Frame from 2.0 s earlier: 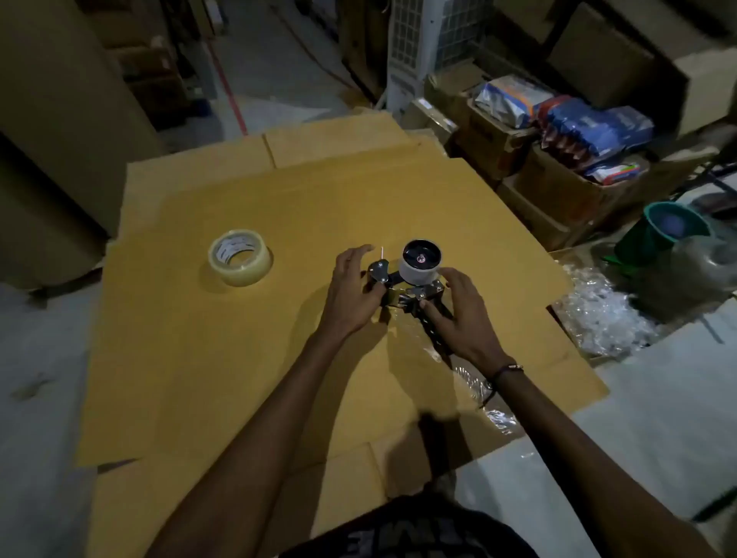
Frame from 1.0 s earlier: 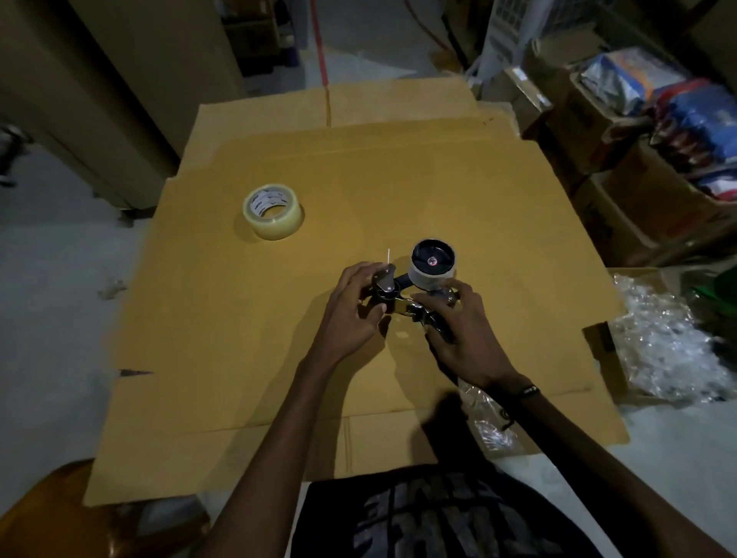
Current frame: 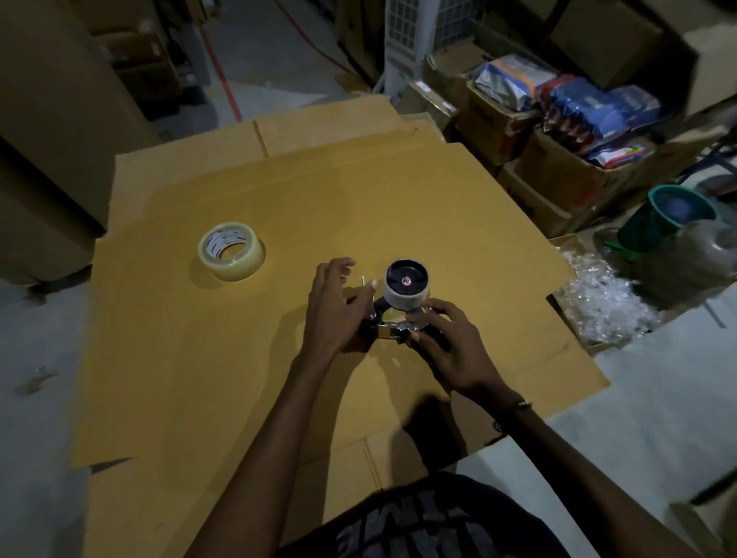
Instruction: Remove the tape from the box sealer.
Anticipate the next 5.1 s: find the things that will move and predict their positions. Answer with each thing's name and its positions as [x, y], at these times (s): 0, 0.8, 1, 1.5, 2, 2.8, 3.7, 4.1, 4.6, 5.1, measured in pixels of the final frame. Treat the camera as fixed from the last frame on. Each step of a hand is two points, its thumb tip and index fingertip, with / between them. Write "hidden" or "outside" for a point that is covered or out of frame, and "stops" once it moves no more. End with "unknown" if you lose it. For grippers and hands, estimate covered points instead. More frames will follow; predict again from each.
black handheld tape dispenser: [400, 326] [404, 306] [398, 287] [390, 268] [390, 283] [390, 326] [389, 320] [390, 319] [390, 318] [389, 325]
empty white tape core: [407, 285] [399, 263] [390, 237] [355, 239] [378, 241] [373, 293] [372, 289] [372, 287] stops
left hand: [373, 282]/[355, 266] [361, 270]/[352, 265] [346, 254]/[339, 253] [301, 242]/[312, 237] [300, 233]/[310, 231] [343, 277]/[331, 279] [359, 280]/[355, 266] [360, 280]/[355, 272] [359, 278]/[354, 270] [367, 288]/[353, 264]
right hand: [416, 334]/[409, 320] [408, 311]/[423, 295] [403, 300]/[421, 268] [406, 300]/[420, 248] [403, 283]/[399, 291] [399, 326]/[407, 332] [380, 282]/[385, 264] [376, 280]/[381, 267] [381, 278]/[380, 267] [373, 296]/[383, 261]

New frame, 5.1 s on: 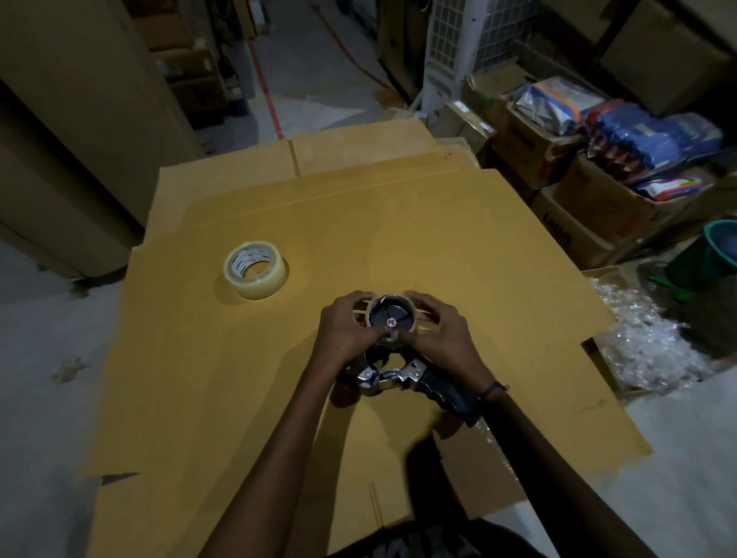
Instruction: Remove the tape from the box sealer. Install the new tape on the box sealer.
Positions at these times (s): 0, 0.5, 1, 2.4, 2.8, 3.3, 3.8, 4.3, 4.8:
empty white tape core: [391, 320] [391, 322] [394, 320] [352, 302] [314, 321] [238, 332] [230, 331] stops
left hand: [388, 327]/[375, 298] [386, 342]/[375, 301] [388, 344]/[367, 294] [324, 298]/[315, 273] [287, 345]/[266, 298] [218, 357]/[199, 323] [192, 346]/[191, 318] [198, 284]/[191, 267] [205, 277]/[207, 263]
right hand: [393, 335]/[407, 297] [382, 344]/[406, 303] [391, 341]/[414, 300] [354, 304]/[362, 284] [305, 355]/[320, 290] [226, 362]/[236, 305] [214, 348]/[232, 298] [231, 287]/[265, 236] [238, 290]/[274, 258]

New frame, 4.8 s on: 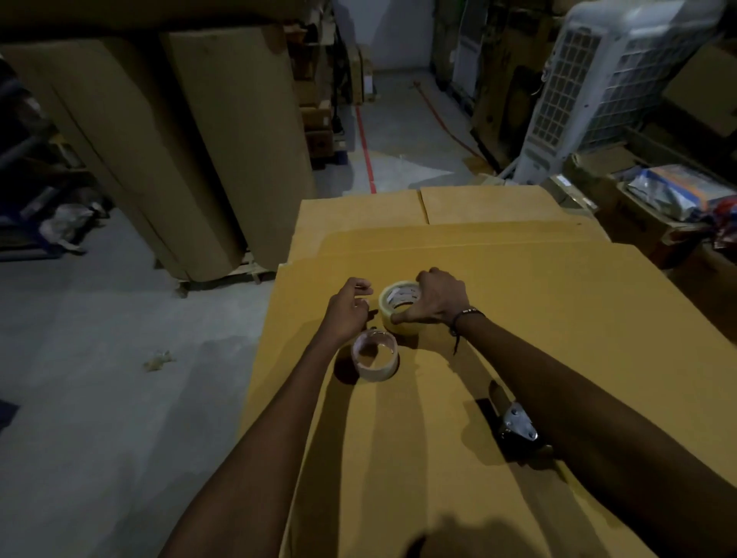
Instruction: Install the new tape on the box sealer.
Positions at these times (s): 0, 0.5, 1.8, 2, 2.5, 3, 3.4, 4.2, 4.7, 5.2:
full roll of clear tape: [404, 307] [468, 306] [676, 315] [678, 314] [647, 311] [630, 311] [629, 316] [652, 313] [650, 317] [646, 316]
left hand: [363, 300]/[365, 287] [477, 337]/[445, 272] [683, 335]/[644, 323] [707, 332]/[645, 305] [677, 335]/[605, 298] [639, 324]/[647, 319] [636, 330]/[643, 333] [675, 341]/[651, 290] [655, 329]/[664, 301] [647, 322]/[667, 304]
right hand: [390, 318]/[422, 294] [486, 296]/[482, 293] outside/[736, 274] outside/[734, 267] [695, 343]/[696, 268] [638, 363]/[677, 262] [662, 368]/[684, 264] [689, 344]/[697, 260] [692, 330]/[687, 267] [678, 338]/[681, 269]

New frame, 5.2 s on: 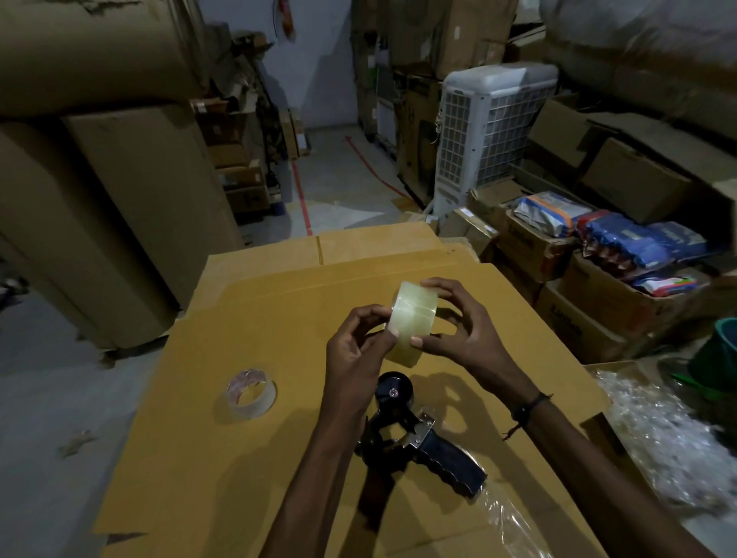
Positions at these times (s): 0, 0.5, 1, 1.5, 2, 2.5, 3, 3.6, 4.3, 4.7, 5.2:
full roll of clear tape: [411, 323] [406, 321] [400, 324] [401, 330] [405, 330] [403, 340] [403, 357] [409, 365] [391, 382] stops
left hand: [393, 328]/[393, 312] [389, 323]/[388, 308] [388, 316]/[379, 318] [395, 326]/[374, 307] [385, 326]/[384, 315] [368, 314]/[372, 321] [350, 324]/[359, 338] [353, 354]/[359, 365] [344, 366]/[347, 375] [334, 362]/[339, 367] [381, 389]/[377, 352]
right hand: [413, 337]/[424, 284] [399, 360]/[416, 281] [400, 367]/[405, 293] [402, 367]/[409, 288] [406, 365]/[406, 285] [406, 365]/[397, 290] [411, 386]/[391, 312] [416, 395]/[391, 324] [385, 415]/[386, 342] [382, 416]/[400, 351] [386, 412]/[407, 352]

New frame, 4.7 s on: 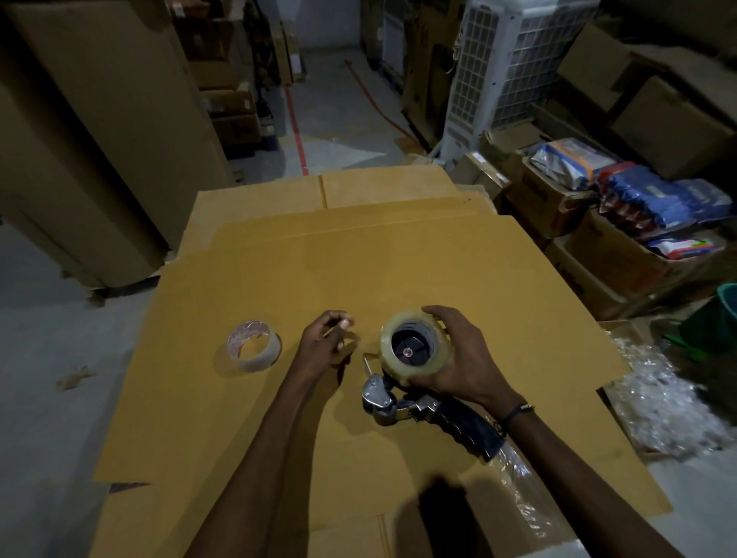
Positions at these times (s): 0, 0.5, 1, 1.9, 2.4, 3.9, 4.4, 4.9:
black handheld tape dispenser: [420, 403] [420, 403] [411, 401] [413, 407] [415, 407] [410, 406] [409, 411] [410, 415]
left hand: [346, 320]/[351, 325] [399, 352]/[395, 312] [386, 346]/[391, 316] [389, 349]/[397, 319] [389, 352]/[395, 323] [381, 366]/[368, 341] [388, 393]/[366, 375] [386, 390]/[361, 377]
right hand: [402, 382]/[421, 312] [404, 376]/[428, 313] [393, 370]/[426, 312] [396, 371]/[429, 321] [393, 374]/[428, 325] [403, 383]/[437, 331] [411, 420]/[404, 406] [428, 419]/[407, 403]

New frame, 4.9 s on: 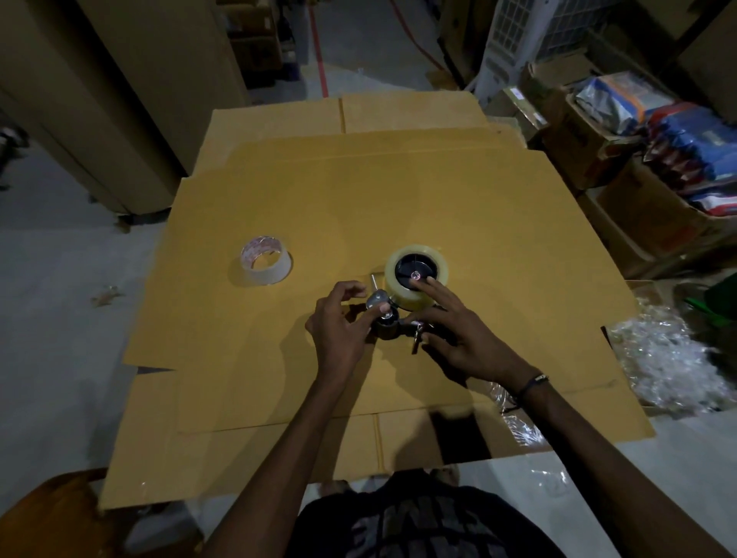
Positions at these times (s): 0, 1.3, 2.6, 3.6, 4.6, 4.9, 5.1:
full roll of clear tape: [416, 275] [434, 281] stops
left hand: [388, 302]/[364, 289] [390, 287]/[376, 270] [395, 297]/[392, 275] [396, 301]/[397, 283] [398, 306]/[396, 302] stops
right hand: [426, 333]/[408, 317] [439, 308]/[428, 251] [444, 308]/[429, 252] [454, 303]/[430, 251] [451, 304]/[434, 250] [410, 333]/[419, 257] [408, 342]/[425, 262]

